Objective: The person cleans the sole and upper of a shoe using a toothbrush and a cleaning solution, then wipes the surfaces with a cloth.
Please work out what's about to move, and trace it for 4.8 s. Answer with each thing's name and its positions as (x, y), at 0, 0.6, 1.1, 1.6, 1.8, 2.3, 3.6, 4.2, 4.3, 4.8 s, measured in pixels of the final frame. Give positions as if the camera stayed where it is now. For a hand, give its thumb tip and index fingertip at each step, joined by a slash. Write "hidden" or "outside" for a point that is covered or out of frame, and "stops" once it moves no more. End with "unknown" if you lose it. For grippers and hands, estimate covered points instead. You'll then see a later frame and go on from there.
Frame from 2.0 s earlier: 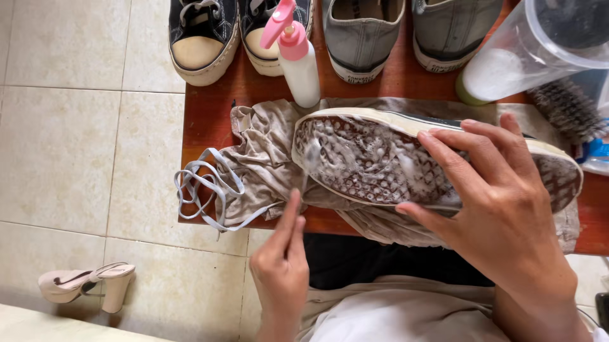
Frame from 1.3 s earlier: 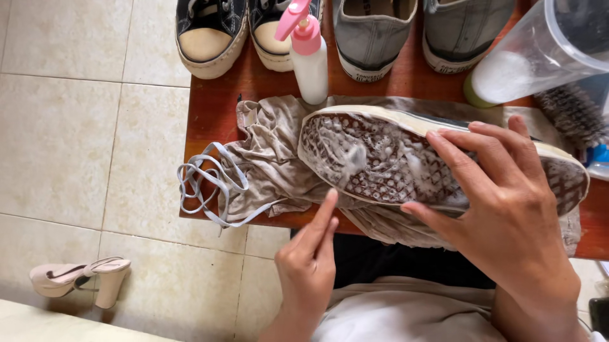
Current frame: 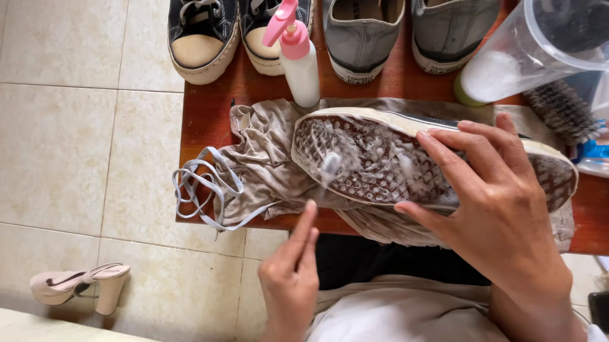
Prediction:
black sneaker with white side stripe: (417, 160) (418, 161) (419, 163) (419, 163) (418, 163) (419, 163) (422, 163) (421, 164) (421, 165) (439, 165)
clear toothbrush: (322, 186) (353, 193) (365, 194) (368, 200) (327, 166) (330, 163) (364, 213) (336, 198) (329, 195) (366, 171)
left hand: (317, 237)/(308, 211) (340, 239)/(339, 212) (352, 236)/(354, 210) (350, 242)/(356, 215) (319, 210)/(315, 184) (323, 208)/(319, 181) (346, 254)/(351, 228) (326, 240)/(322, 219) (320, 237)/(317, 211) (355, 219)/(355, 192)
right hand: (399, 201)/(423, 135) (400, 201)/(424, 134) (396, 202)/(424, 135) (398, 203)/(424, 136) (399, 204)/(424, 136) (399, 204)/(424, 136) (401, 202)/(427, 135) (397, 205)/(426, 138) (399, 205)/(425, 138) (439, 206)/(484, 133)

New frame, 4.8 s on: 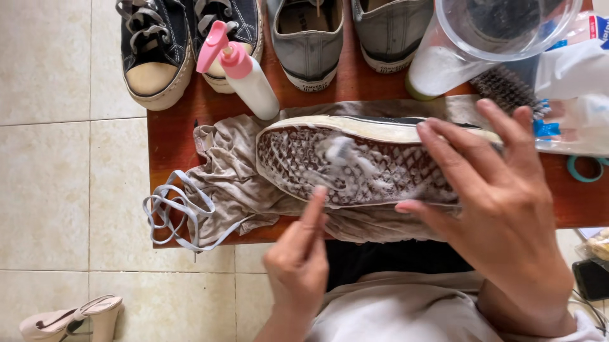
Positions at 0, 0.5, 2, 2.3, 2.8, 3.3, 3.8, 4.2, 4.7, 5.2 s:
black sneaker with white side stripe: (390, 161) (389, 160) (389, 161) (391, 163) (389, 162) (384, 161) (382, 162) (381, 160) stops
clear toothbrush: (328, 174) (398, 177) (461, 178) (475, 180) (460, 179) (473, 222) (424, 214) (379, 218) (340, 196) (337, 208)
left hand: (325, 221)/(317, 196) (369, 226)/(384, 194) (428, 228)/(445, 198) (433, 230)/(461, 198) (425, 224)/(443, 197) (409, 249)/(452, 230) (397, 247)/(405, 229) (363, 249)/(363, 230) (336, 235)/(329, 215) (330, 246)/(324, 224)
right hand: (396, 200)/(426, 126) (420, 206)/(442, 133) (473, 201)/(515, 134) (473, 203)/(519, 138) (474, 203)/(514, 134) (479, 199)/(512, 135) (468, 206)/(510, 133) (469, 206)/(509, 134) (464, 208)/(509, 135) (535, 122)/(470, 118)

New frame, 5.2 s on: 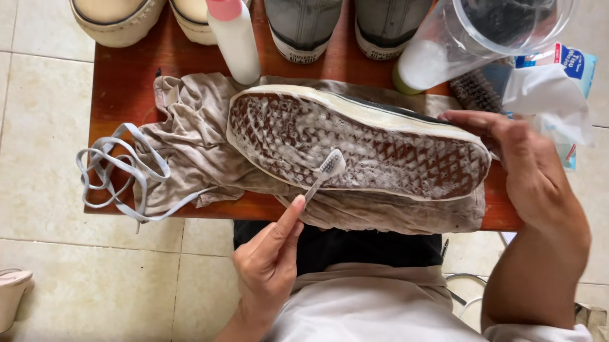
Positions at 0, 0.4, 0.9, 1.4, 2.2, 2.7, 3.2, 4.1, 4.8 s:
black sneaker with white side stripe: (360, 143) (360, 146) (363, 157) (367, 168) (364, 140) (370, 151) (368, 146) (363, 132) (368, 140)
clear toothbrush: (312, 188) (297, 181) (283, 193) (279, 229) (278, 232) (279, 219) (265, 216) (270, 223) (276, 207)
left hand: (299, 226)/(296, 203) (284, 219)/(280, 196) (270, 229)/(264, 206) (270, 251)/(263, 233) (269, 254)/(266, 235) (269, 244)/(265, 225) (258, 235)/(254, 217) (260, 239)/(260, 223) (269, 233)/(263, 210)
right hand: (517, 122)/(451, 115) (461, 125)/(430, 117) (437, 128)/(418, 127) (439, 167)/(428, 166) (431, 165)/(462, 164) (440, 173)/(424, 178) (423, 189)/(420, 176) (388, 164)/(377, 157) (386, 144)/(374, 120)

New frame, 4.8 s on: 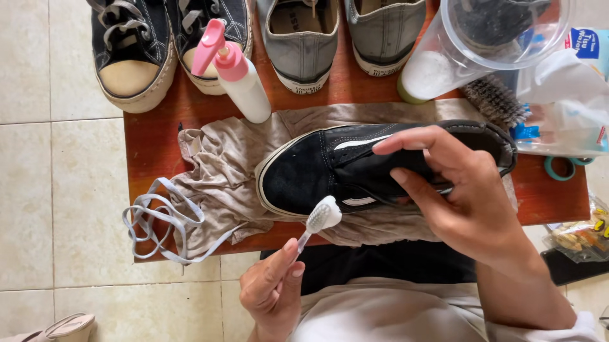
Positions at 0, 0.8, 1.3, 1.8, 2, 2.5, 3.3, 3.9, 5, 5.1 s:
clear toothbrush: (304, 238) (352, 193) (387, 207) (382, 203) (355, 184) (370, 193) (397, 224) (360, 204) (361, 220) (328, 194)
left hand: (301, 264)/(292, 243) (337, 234)/(339, 211) (374, 252)/(374, 224) (369, 250)/(370, 221) (346, 229)/(343, 199) (356, 239)/(357, 210) (367, 253)/(379, 234) (342, 242)/(345, 219) (349, 255)/(349, 233) (330, 235)/(318, 210)
right hand: (399, 171)/(383, 150) (408, 206)/(416, 130) (413, 203)/(429, 132) (418, 205)/(416, 146) (420, 203)/(416, 142) (423, 201)/(408, 165) (437, 195)/(421, 137) (417, 194)/(394, 172) (431, 158)/(411, 145) (424, 168)/(400, 143)

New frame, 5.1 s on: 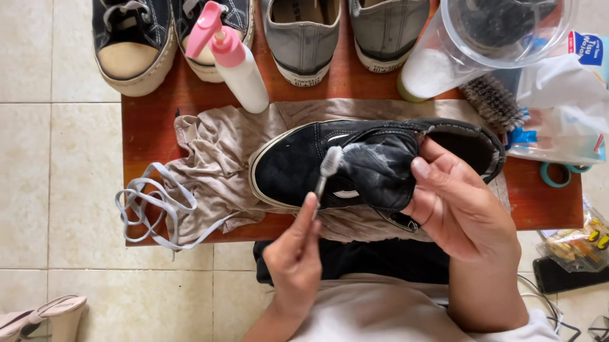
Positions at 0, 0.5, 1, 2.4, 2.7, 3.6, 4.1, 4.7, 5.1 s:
black sneaker with white side stripe: (376, 165) (376, 167) (374, 166) (380, 164) (380, 163) (488, 146) (486, 140) (460, 168) (474, 135)
clear toothbrush: (320, 186) (329, 195) (316, 192) (374, 195) (376, 190) hidden hidden hidden (524, 17)
left hand: (320, 227)/(307, 202) (325, 234)/(318, 208) (308, 235)/(303, 207) (339, 236)/(359, 211) (344, 224)/(355, 201) (485, 11)/(508, 25) (494, 8)/(513, 18) (474, 29)/(492, 43) (524, 4)/(515, 8)
right hand: (414, 163)/(393, 138) (394, 173)/(378, 146) (409, 156)/(389, 151) (424, 158)/(398, 160) (428, 155)/(386, 149) (441, 162)/(393, 151) (434, 157)/(389, 150) (402, 197)/(370, 186) (431, 166)/(388, 157)

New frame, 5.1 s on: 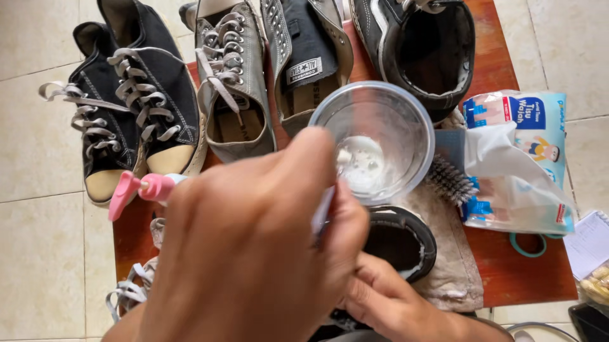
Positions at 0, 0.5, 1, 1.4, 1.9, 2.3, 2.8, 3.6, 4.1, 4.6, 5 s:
black sneaker with white side stripe: (385, 242) (318, 265) (312, 271) (311, 269) (312, 265) (317, 258) (310, 267) stops
clear toothbrush: (325, 204) (281, 235) (285, 237) (292, 214) (280, 310) (304, 297) (288, 293) (317, 300) (314, 314) (285, 302) (270, 291)
left hand: (334, 182)/(304, 209) (250, 268)/(268, 214) (241, 292)/(263, 243) (255, 266)/(271, 226) outside/(253, 332) (276, 333)/(282, 315) (269, 327)/(267, 315) (296, 333)/(295, 319) outside/(294, 331) outside/(274, 328) outside/(263, 334)
right hand: (339, 283)/(305, 271) (335, 271)/(303, 245) (334, 273)/(301, 248) (334, 273)/(304, 245) (344, 267)/(321, 247) (358, 261)/(344, 240) (346, 269)/(319, 251) (347, 271)/(320, 251) (351, 266)/(327, 257) (347, 260)/(323, 242) (346, 264)/(325, 239)

